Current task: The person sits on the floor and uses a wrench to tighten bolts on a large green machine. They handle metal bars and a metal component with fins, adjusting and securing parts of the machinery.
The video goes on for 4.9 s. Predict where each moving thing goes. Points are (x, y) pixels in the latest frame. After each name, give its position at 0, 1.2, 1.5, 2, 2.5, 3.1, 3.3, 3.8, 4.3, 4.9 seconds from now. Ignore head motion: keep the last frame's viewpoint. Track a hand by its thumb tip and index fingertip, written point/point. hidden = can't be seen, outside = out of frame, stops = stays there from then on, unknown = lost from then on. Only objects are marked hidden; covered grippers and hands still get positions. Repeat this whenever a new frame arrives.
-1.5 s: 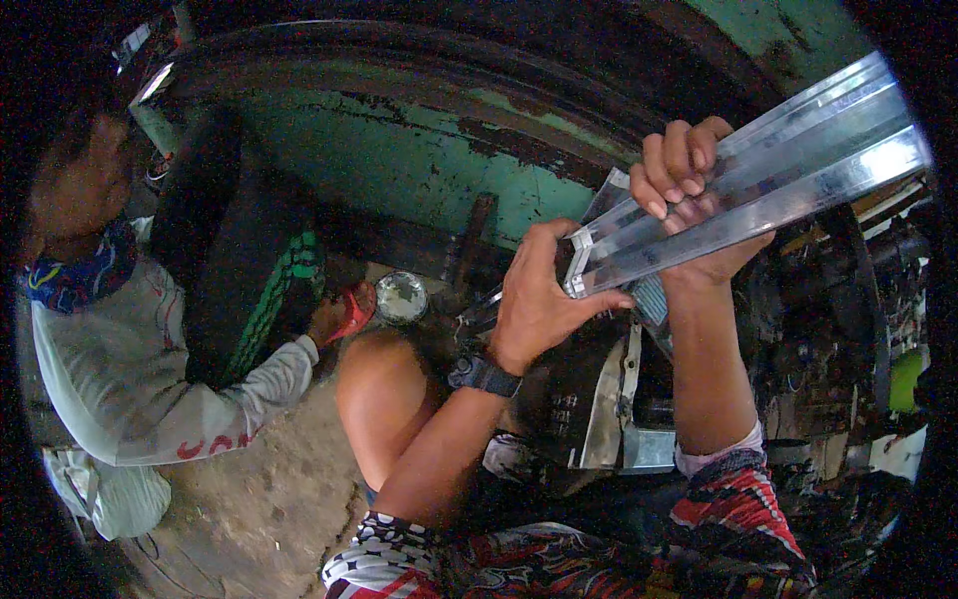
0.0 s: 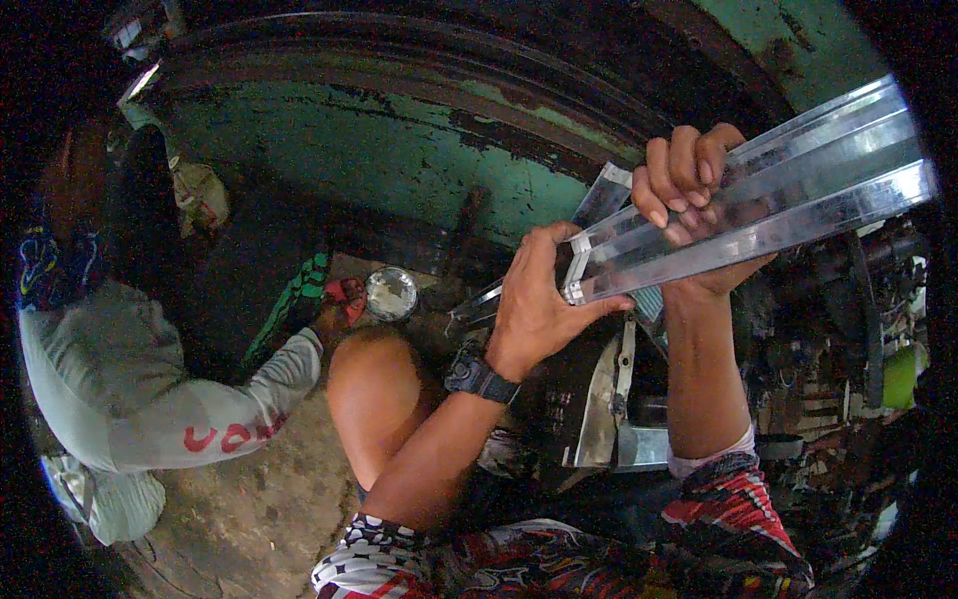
shiny metal channel: (741, 214) (741, 208) (743, 210) (746, 211) (752, 193) (678, 202) (764, 121) (805, 128) (810, 172) (638, 183)
shiny metal channel: (760, 225) (760, 220) (762, 222) (766, 222) (815, 194) (833, 301) (817, 275) (748, 170) (773, 194) (817, 240)
left hand: (623, 305)/(571, 228) (622, 302)/(572, 229) (622, 303)/(575, 232) (628, 305)/(575, 234) (583, 287)/(551, 246) unknown
right hand: (736, 209)/(718, 186) (800, 194)/(715, 183) (802, 201)/(714, 186) (796, 201)/(717, 191) (794, 199)/(756, 179) (802, 399)/(788, 314) (760, 417)/(749, 316) (630, 351)/(684, 309) (677, 366)/(729, 313) (732, 398)/(776, 352)

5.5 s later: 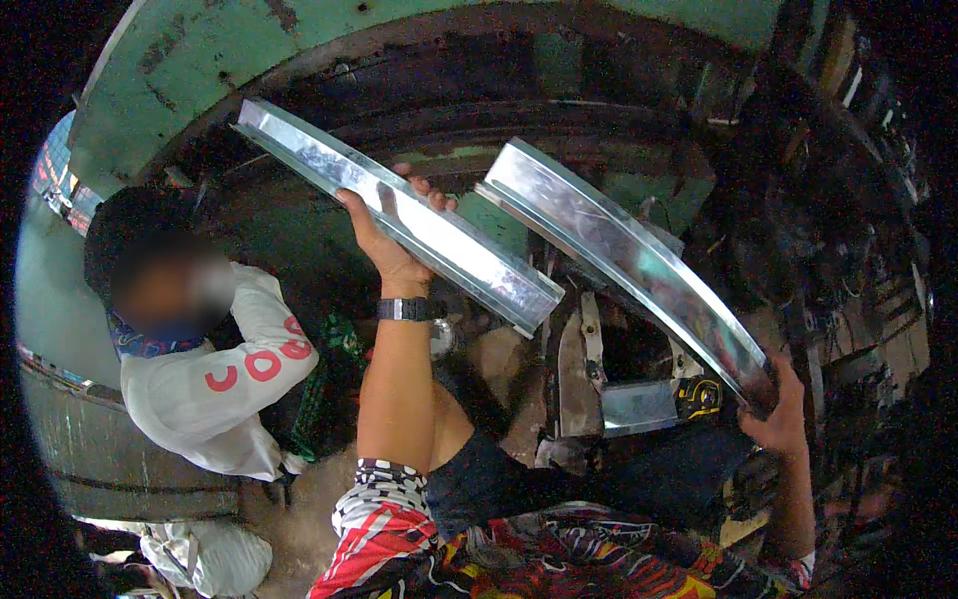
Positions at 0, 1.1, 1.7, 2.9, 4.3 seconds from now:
shiny metal channel: (401, 213) (419, 262) (411, 262) (400, 273) (409, 270)
shiny metal channel: (644, 267) (657, 388) (645, 391) (646, 389) (653, 394)
left hand: (330, 197)/(401, 173) (344, 241)/(395, 216) (337, 241)/(391, 212) (327, 251)/(378, 224) (339, 247)/(392, 218)
right hand: (744, 412)/(770, 355) (744, 503)/(771, 456) (738, 505)/(764, 451) (742, 480)/(767, 425) (745, 482)/(776, 430)

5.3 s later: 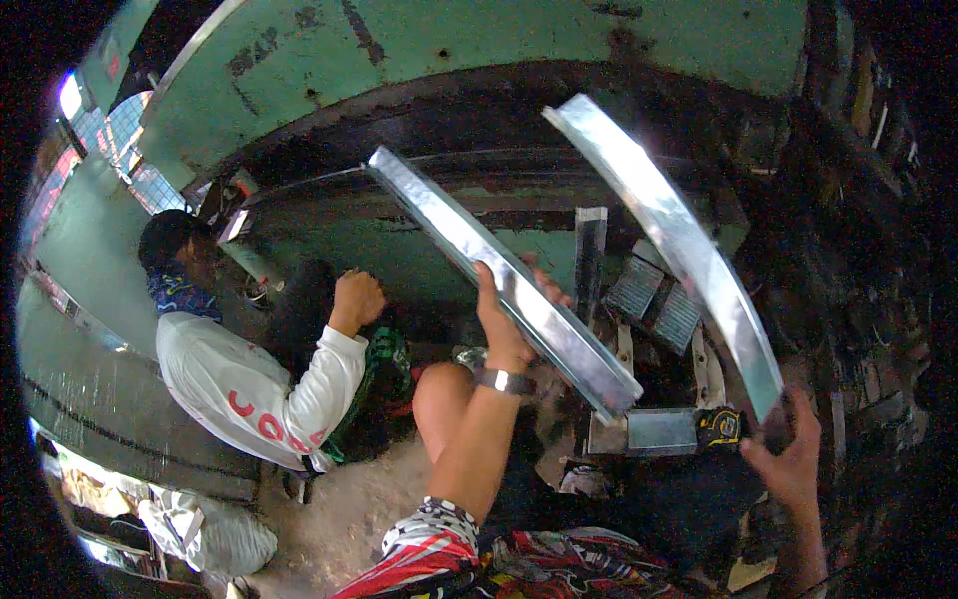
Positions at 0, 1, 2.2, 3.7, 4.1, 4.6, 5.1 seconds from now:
shiny metal channel: (506, 282) (531, 279) (466, 299) (467, 285) (488, 302) (453, 289) (437, 282)
shiny metal channel: (692, 247) (554, 302) hidden hidden hidden hidden hidden
shiny metal channel: (588, 277) (588, 277) (592, 262) (491, 267) (497, 289) (456, 287) (458, 260)
left hand: (467, 264)/(524, 257) (588, 332)/(590, 306) (448, 294)/(490, 292) (426, 263)/(461, 247) (474, 264)/(472, 256) (444, 273)/(483, 271) (439, 255)/(453, 231)
right hand: (747, 448)/(782, 383) (614, 373)/(614, 342) (569, 261)/(557, 258) (628, 333)/(624, 297) (576, 402)/(572, 359) (551, 444)/(585, 334) (659, 411)/(719, 216)

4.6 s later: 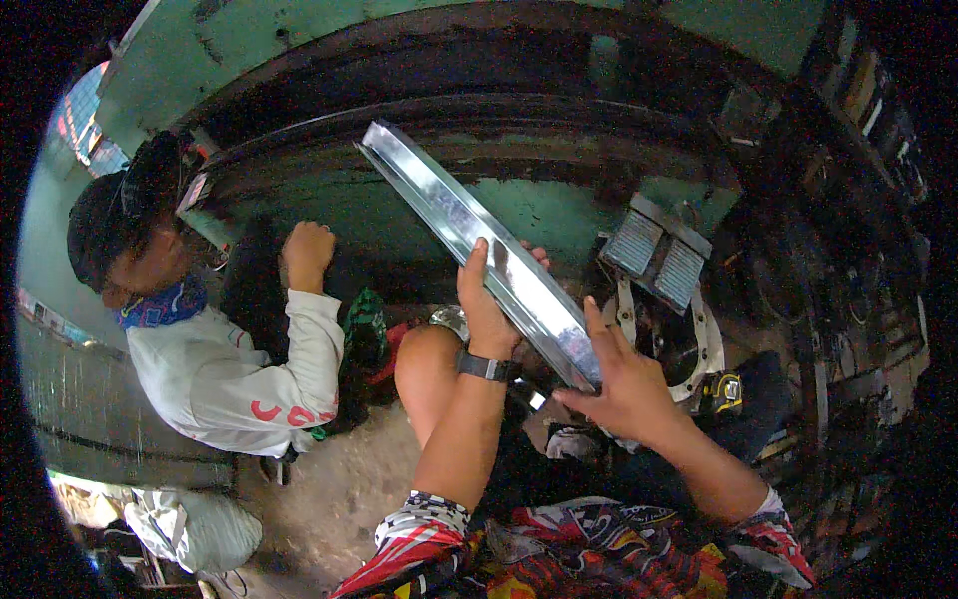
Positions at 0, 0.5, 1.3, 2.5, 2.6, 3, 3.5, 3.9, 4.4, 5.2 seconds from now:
shiny metal channel: (486, 258) (593, 230) hidden (740, 193) (720, 199) (745, 197) (733, 239) (703, 318) (714, 280) (823, 347)
shiny metal channel: (494, 255) (518, 226) hidden hidden hidden hidden hidden hidden hidden hidden
left hand: (479, 243)/(509, 246) (530, 217)/(527, 203) (881, 145)/(874, 110) (391, 278)/(393, 267) (396, 279)/(397, 270) (388, 284)/(390, 275) (391, 298)/(392, 288) (402, 306)/(401, 304) (402, 305)/(398, 294) (429, 343)/(419, 332)
right hand: (564, 395)/(595, 303) (678, 334)/(712, 218) unknown

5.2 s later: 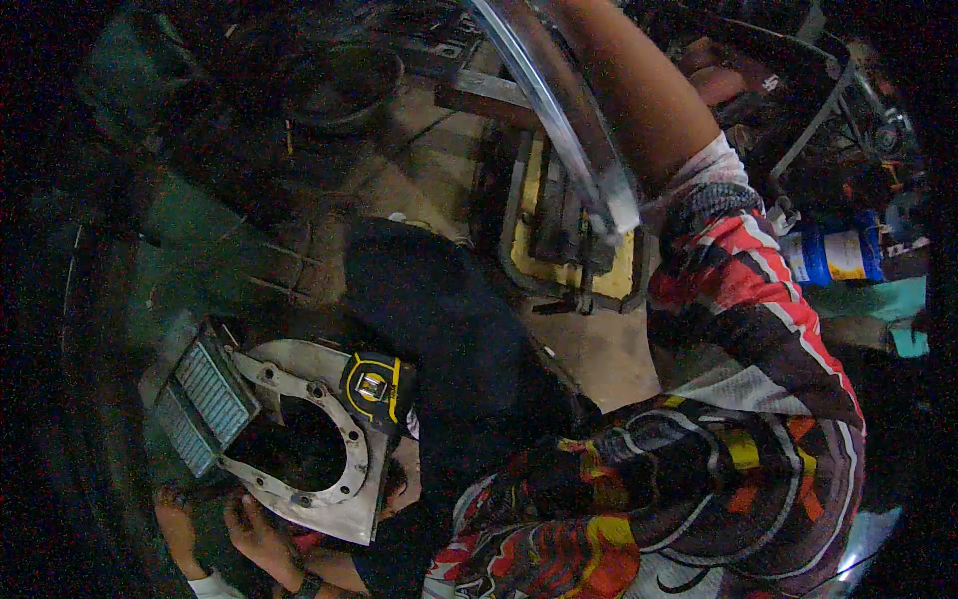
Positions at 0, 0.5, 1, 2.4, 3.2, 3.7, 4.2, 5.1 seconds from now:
shiny metal channel: (546, 105) (531, 149) (569, 137) (75, 336) stops
large L-shaped hex key: hidden hidden hidden hidden (214, 549) (203, 505) (173, 514) (167, 509)
slim dark metal tool: hidden hidden hidden hidden hidden (167, 527) (120, 320) hidden
left hand: (246, 500)/(239, 494) (230, 495)/(218, 485) (237, 501)/(226, 489) (238, 496)/(224, 486) (209, 538)/(192, 532) (220, 512)/(212, 500) (201, 535)/(204, 526) (195, 529)/(206, 525)
right hand: outside (489, 131)/(513, 59) (518, 98)/(558, 51) (139, 190)/(159, 149) (63, 188)/(67, 150) (178, 536)/(168, 507) (127, 341)/(130, 310) (172, 184)/(188, 169)

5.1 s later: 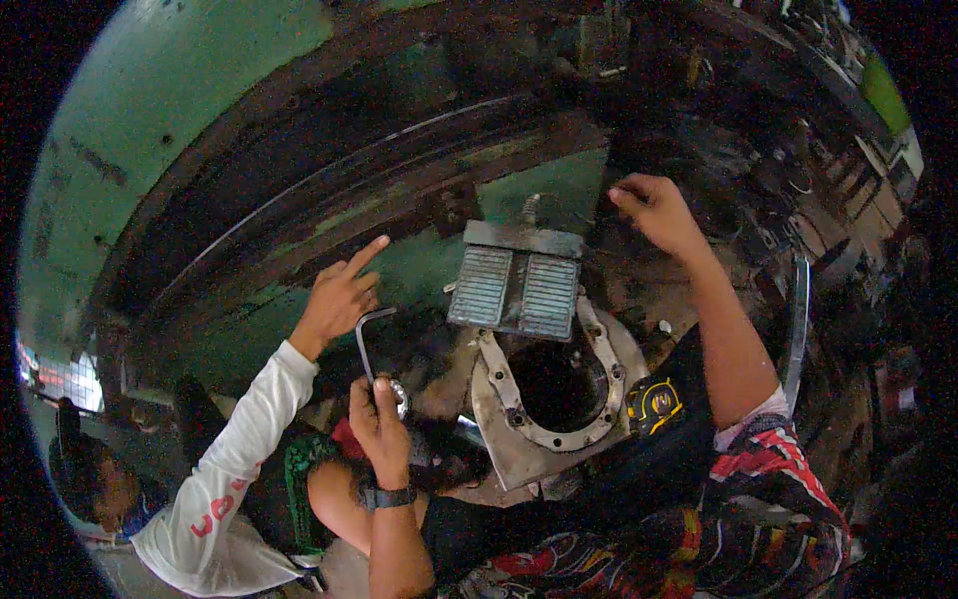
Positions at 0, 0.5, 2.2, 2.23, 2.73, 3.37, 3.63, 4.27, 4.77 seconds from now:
large L-shaped hex key: (364, 344) (371, 340) (392, 334) (392, 336) (437, 311) (499, 282) (496, 282) (323, 339) (350, 325)
left hand: (379, 382)/(387, 388) (385, 373)/(393, 379) (395, 369)/(396, 372) (396, 370)/(397, 372) (435, 347)/(427, 343) (501, 313)/(491, 319) (495, 309)/(484, 313) (360, 364)/(369, 364) (380, 353)/(385, 354)
right hand: (614, 194)/(619, 193) (519, 229)/(460, 200) (604, 144)/(610, 144) (609, 151)/(615, 151) (610, 159)/(609, 161) (636, 144)/(641, 140) (656, 143)/(661, 133) (733, 195)/(730, 179) (715, 194)/(714, 181)

